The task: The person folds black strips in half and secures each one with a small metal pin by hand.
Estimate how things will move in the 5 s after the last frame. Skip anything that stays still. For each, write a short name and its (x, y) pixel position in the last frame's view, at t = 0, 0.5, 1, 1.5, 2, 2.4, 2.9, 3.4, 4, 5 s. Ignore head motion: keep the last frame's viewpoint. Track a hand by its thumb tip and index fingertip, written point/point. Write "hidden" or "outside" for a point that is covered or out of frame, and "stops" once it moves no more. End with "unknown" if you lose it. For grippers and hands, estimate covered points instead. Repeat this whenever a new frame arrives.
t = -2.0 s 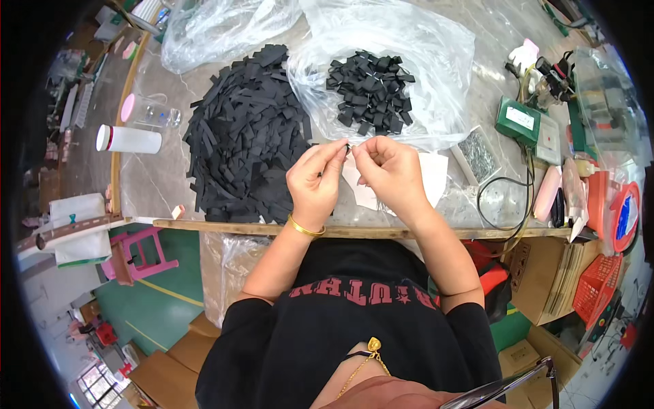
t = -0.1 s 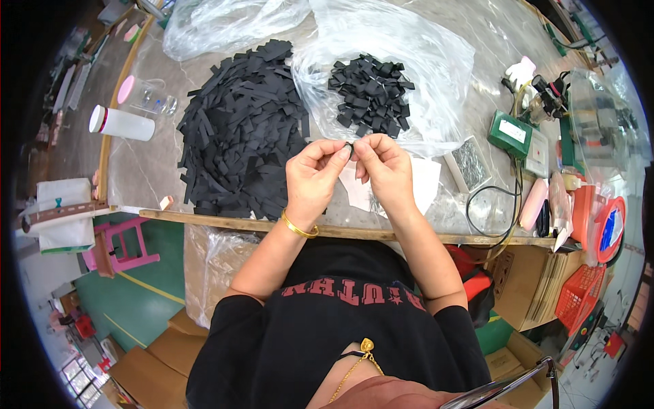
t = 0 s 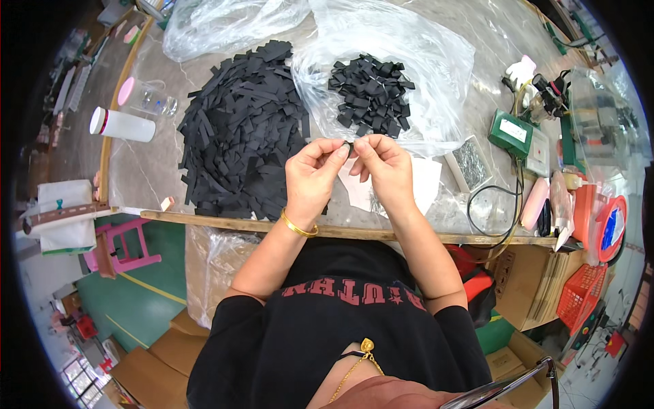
black fabric strip: (348, 145) (350, 146) (365, 141) (333, 84) hidden hidden hidden hidden hidden hidden
small metal safety pin: (350, 144) (350, 143) (364, 137) hidden hidden hidden hidden hidden hidden hidden
left hand: (343, 152)/(344, 142) (342, 152)/(344, 142) (358, 145)/(360, 139) (332, 95)/(330, 76) (331, 155)/(331, 137) (369, 185)/(373, 173) (383, 177)/(387, 174) (385, 178)/(387, 179) (383, 176)/(384, 177) (381, 172)/(380, 174)
right hand: (361, 140)/(355, 146) (362, 145)/(352, 141) (376, 140)/(366, 138) (399, 173)/(400, 170) (394, 188)/(396, 187) (397, 175)/(397, 176) (397, 168)/(395, 170) (396, 164)/(393, 169) (388, 169)/(388, 170) (393, 162)/(392, 161)

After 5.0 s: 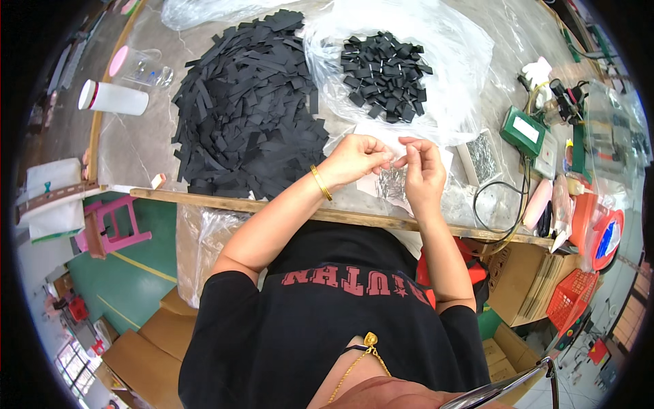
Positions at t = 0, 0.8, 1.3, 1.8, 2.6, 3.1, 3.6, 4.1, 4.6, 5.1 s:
black fabric strip: hidden hidden hidden hidden hidden hidden (300, 42) (368, 120) stops
small metal safety pin: (394, 161) (386, 160) (380, 160) (378, 153) (375, 141) hidden hidden hidden hidden hidden
left hand: (392, 156)/(390, 159) (382, 157)/(385, 157) (378, 153)/(380, 159) (375, 142)/(378, 145) (367, 155)/(380, 146) (283, 62)/(285, 54) (300, 59)/(298, 56) (363, 111)/(366, 105) (364, 119)/(369, 112) (365, 119)/(368, 112)
right hand: (406, 148)/(405, 147) (386, 158)/(388, 151) (384, 167)/(386, 163) (386, 152)/(387, 139) (379, 147)/(380, 141) (382, 151)/(382, 144) (370, 142)/(369, 137) (372, 138)/(373, 135) (377, 130)/(378, 124) (381, 126)/(382, 122)

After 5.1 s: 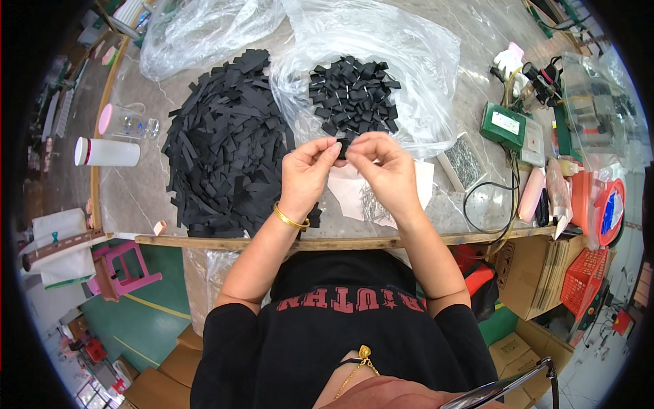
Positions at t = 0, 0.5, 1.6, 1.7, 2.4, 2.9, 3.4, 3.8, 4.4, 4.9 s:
left hand: (336, 149)/(339, 141) (346, 152)/(348, 142) (333, 151)/(336, 144) (334, 152)/(335, 145) (335, 153)/(336, 146) (337, 158)/(338, 154) (339, 156)/(342, 151) (342, 158)/(345, 154) (339, 157)/(341, 151) (336, 157)/(336, 148)

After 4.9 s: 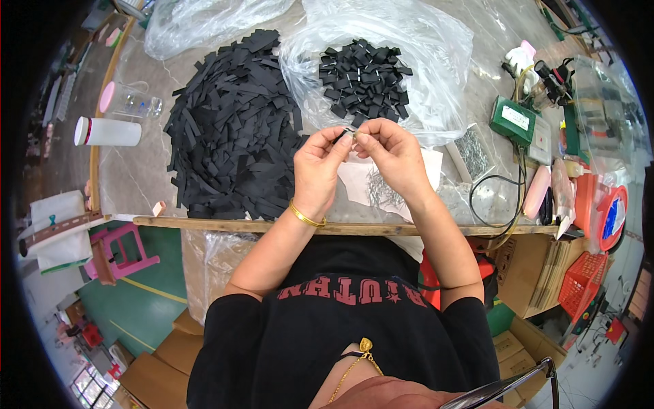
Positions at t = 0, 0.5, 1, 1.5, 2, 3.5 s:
black fabric strip: (343, 135) (366, 104) hidden hidden hidden hidden
left hand: (345, 138)/(346, 130) (360, 105)/(361, 97) (352, 103)/(346, 87) (329, 127)/(328, 116) (331, 132)/(331, 123) (374, 173)/(376, 173)
right hand: (359, 136)/(356, 137) (382, 132)/(377, 125) (376, 163)/(383, 163) (378, 166)/(381, 164) (374, 169)/(381, 169) (381, 164)/(378, 163)

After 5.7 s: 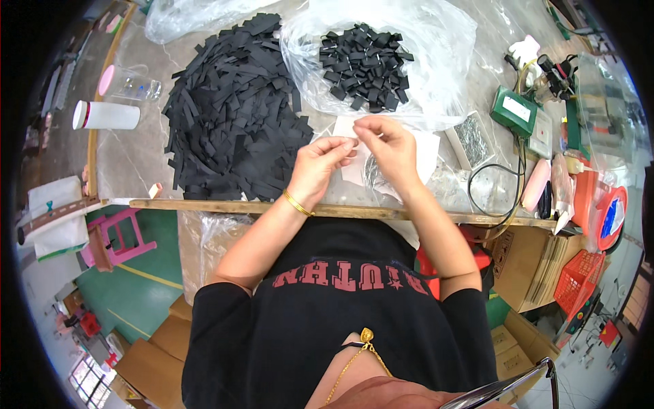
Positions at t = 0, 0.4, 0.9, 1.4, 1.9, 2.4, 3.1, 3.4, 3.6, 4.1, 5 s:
black fabric strip: hidden hidden hidden hidden hidden hidden (317, 132) (335, 135) (336, 136) (332, 142) (335, 128)
small metal safety pin: hidden (356, 137) (363, 137) (367, 144) hidden hidden hidden hidden hidden hidden (339, 134)
left hand: (345, 144)/(350, 142) (349, 140)/(356, 136) (358, 143)/(361, 142) (358, 144)/(371, 144) (358, 142)/(365, 145) (283, 151)/(277, 147) (313, 130)/(315, 128) (325, 136)/(328, 130) (326, 141)/(329, 136) (325, 140)/(327, 139) (332, 130)/(334, 122)
right hand: (361, 131)/(358, 124) (363, 144)/(360, 133) (369, 141)/(366, 132) (370, 136)/(371, 133) (368, 146)/(367, 137) (363, 142)/(361, 135) (332, 163)/(327, 161) (338, 148)/(338, 145) (338, 148)/(337, 145) (349, 133)/(349, 127) (346, 139)/(346, 135)

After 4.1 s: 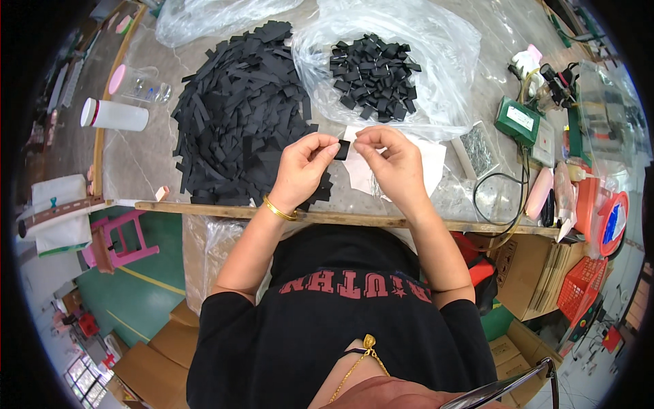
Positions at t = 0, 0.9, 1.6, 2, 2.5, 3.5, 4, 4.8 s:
black fabric strip: (342, 150) (345, 137) (347, 141) (347, 141) (347, 142) (346, 145) (346, 147) (351, 148)
left hand: (335, 148)/(337, 147) (342, 139)/(344, 130) (341, 141)/(343, 134) (341, 141)/(344, 134) (345, 147)/(349, 139) unknown
right hand: (359, 141)/(359, 136) (355, 147)/(356, 144) stops

